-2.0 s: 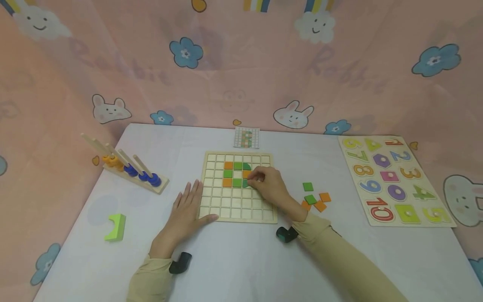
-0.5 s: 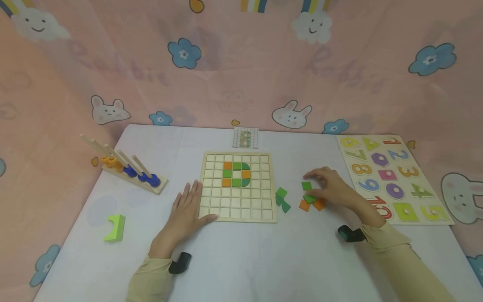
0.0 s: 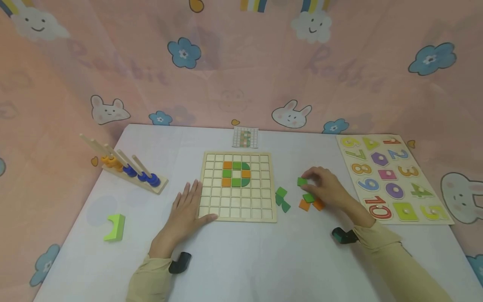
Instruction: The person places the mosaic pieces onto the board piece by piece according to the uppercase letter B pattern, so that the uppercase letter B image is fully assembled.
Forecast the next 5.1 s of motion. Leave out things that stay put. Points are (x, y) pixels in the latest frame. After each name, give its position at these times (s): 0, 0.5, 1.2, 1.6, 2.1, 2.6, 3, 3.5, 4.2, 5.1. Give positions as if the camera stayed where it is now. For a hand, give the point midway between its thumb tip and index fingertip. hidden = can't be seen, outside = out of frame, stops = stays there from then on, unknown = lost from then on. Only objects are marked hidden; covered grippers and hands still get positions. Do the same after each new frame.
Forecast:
green square tile: (302, 181) (273, 178) (236, 184) (230, 189) (226, 191) stops
orange square tile: (323, 195) (323, 195) (323, 195) (323, 195) (323, 195) (323, 195) (323, 195) (323, 195) (323, 195) (311, 190)
right hand: (308, 182) (280, 178) (243, 185) (236, 190) (234, 193) (234, 193) (244, 190) (277, 188) (316, 200) (316, 192)

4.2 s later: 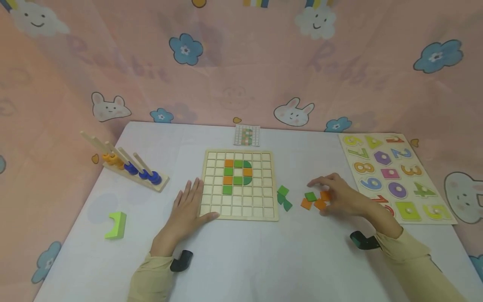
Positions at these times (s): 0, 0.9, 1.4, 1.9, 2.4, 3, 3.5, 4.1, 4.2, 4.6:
orange square tile: (325, 195) (314, 189) (297, 187) (269, 187) (243, 188) (237, 190) stops
right hand: (318, 199) (319, 191) (301, 187) (274, 185) (250, 187) (246, 188) (272, 187) (285, 195) stops

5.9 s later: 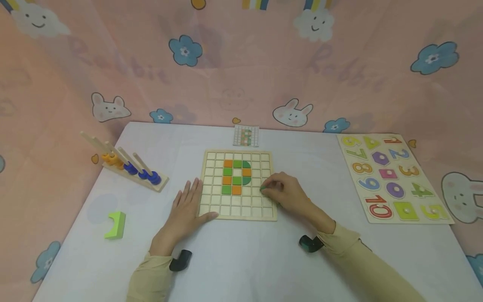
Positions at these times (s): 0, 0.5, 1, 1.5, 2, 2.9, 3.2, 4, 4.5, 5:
dark green quarter-circle tile: (263, 190) (245, 190) stops
orange square tile: (295, 202) (295, 202) (295, 202) (295, 202) (295, 202) (278, 194) (257, 195) (226, 198) stops
right hand: (269, 189) (254, 188) (255, 190) (278, 191) (293, 200) (283, 193) (264, 193) (236, 196) (236, 198) (261, 192)

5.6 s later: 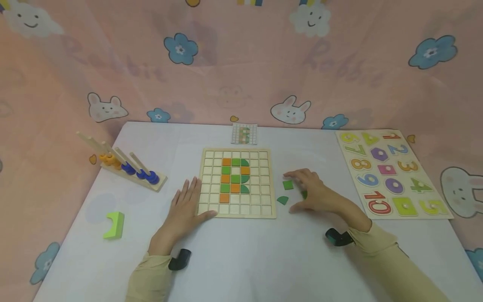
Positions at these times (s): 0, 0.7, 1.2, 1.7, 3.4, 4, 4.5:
green square tile: (304, 195) (305, 193) (305, 192) (305, 194) (245, 197) stops
right hand: (292, 191) (300, 193) (300, 195) (304, 194) (254, 195) (269, 191) (287, 196)

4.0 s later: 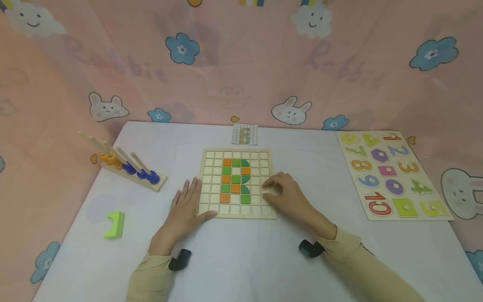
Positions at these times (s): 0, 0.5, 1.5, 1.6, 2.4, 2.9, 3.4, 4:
green square tile: (286, 188) (286, 188) (285, 192) (285, 192) (243, 199) (226, 205) (224, 208) (224, 208)
right hand: (270, 192) (288, 197) (293, 193) (293, 192) (252, 197) (235, 204) (237, 207) (281, 203)

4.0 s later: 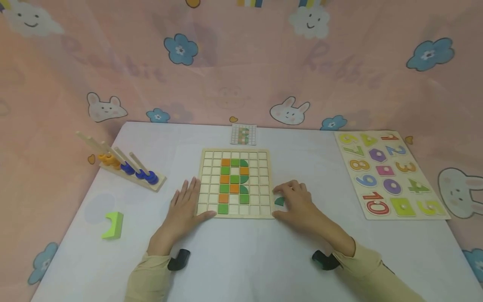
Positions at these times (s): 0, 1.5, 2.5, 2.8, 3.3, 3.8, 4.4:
orange square tile: hidden (273, 206) (234, 206) stops
right hand: (279, 203) (280, 205) (242, 206) (245, 207) (272, 205) (287, 201) (284, 194)

